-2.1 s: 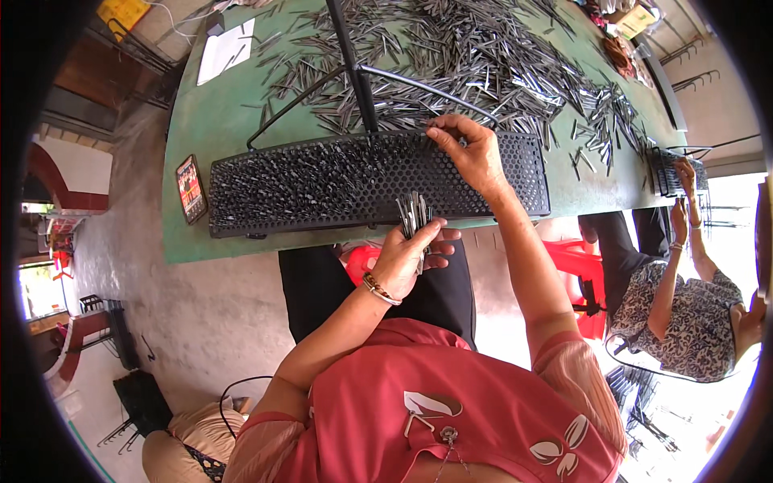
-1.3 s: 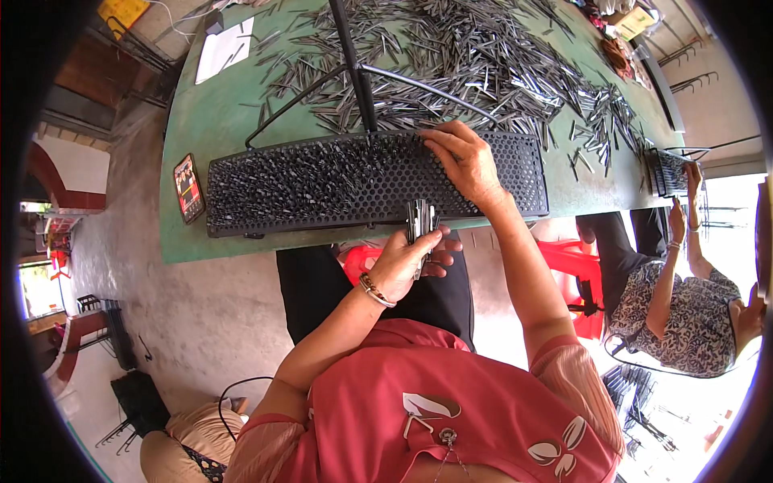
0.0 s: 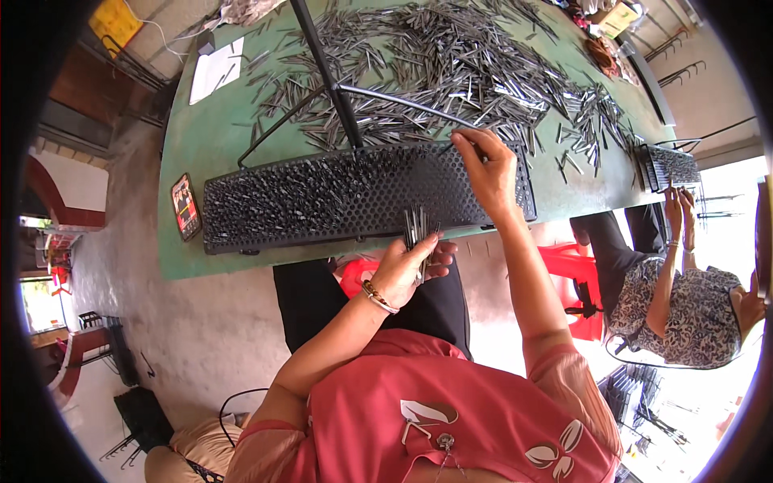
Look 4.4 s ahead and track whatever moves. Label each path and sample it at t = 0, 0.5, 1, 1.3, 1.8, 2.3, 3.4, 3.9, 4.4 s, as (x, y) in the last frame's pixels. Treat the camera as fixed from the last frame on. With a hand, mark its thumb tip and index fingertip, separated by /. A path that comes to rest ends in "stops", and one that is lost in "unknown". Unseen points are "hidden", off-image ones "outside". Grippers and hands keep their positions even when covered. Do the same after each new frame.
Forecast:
left hand: (433, 237)/(442, 239) (429, 239)/(440, 238) (426, 229)/(438, 227) (430, 237)/(441, 235) (430, 238)/(437, 238) (429, 231)/(440, 231) (428, 242)/(438, 248) (429, 240)/(442, 246) (415, 234)/(431, 242)
right hand: (457, 142)/(458, 137) (438, 151)/(440, 139) (433, 202)/(434, 201) (441, 140)/(442, 133) (426, 153)/(428, 143) (440, 177)/(440, 172) (436, 153)/(435, 141) (433, 181)/(429, 181) (441, 135)/(442, 136)

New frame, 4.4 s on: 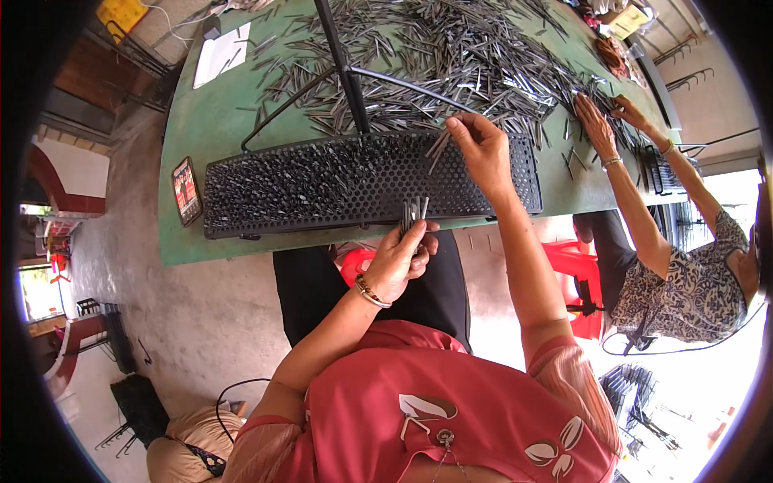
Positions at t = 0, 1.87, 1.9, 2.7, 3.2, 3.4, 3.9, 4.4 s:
right hand: (450, 124)/(450, 125) (464, 178)/(452, 163) (465, 180)/(452, 165) (458, 178)/(448, 167) (419, 137)/(414, 122) (423, 139)/(416, 125) (416, 151)/(409, 139) (425, 191)/(424, 187)

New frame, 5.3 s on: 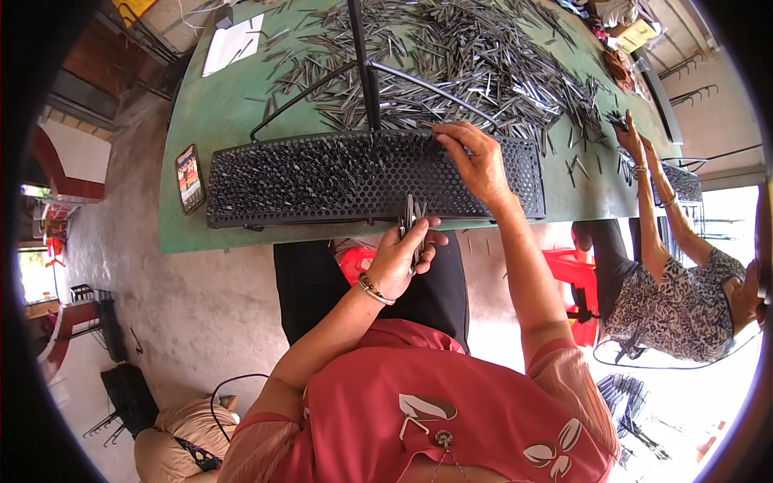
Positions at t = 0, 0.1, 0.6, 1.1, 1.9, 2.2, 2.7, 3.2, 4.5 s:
right hand: (446, 140)/(440, 127) (445, 142)/(439, 130) (438, 153)/(432, 140) (419, 200)/(421, 204) (412, 157)/(411, 143) (422, 177)/(426, 167) (442, 163)/(439, 163) (421, 153)/(421, 142) (446, 138)/(450, 134)

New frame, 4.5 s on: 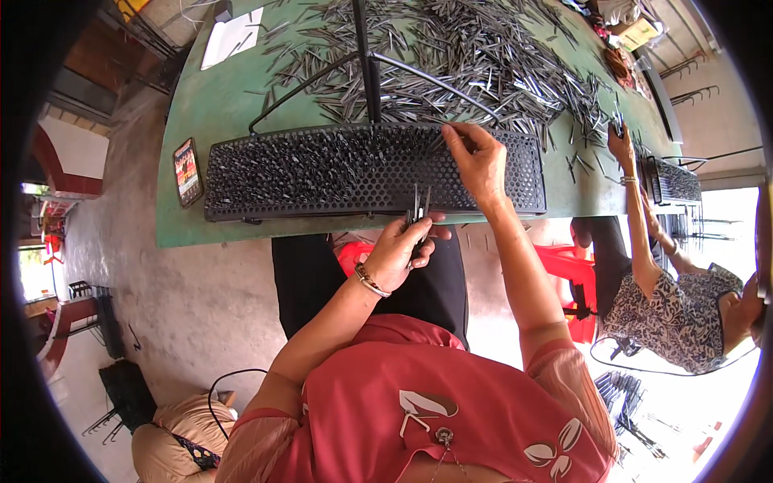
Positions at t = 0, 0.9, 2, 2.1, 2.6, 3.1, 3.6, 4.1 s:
right hand: (447, 132)/(450, 128) (436, 150)/(435, 135) (414, 136)/(416, 136) (408, 135)/(410, 130) (408, 143)/(409, 134) (405, 147)/(405, 137) (401, 154)/(400, 142) (408, 151)/(406, 137)

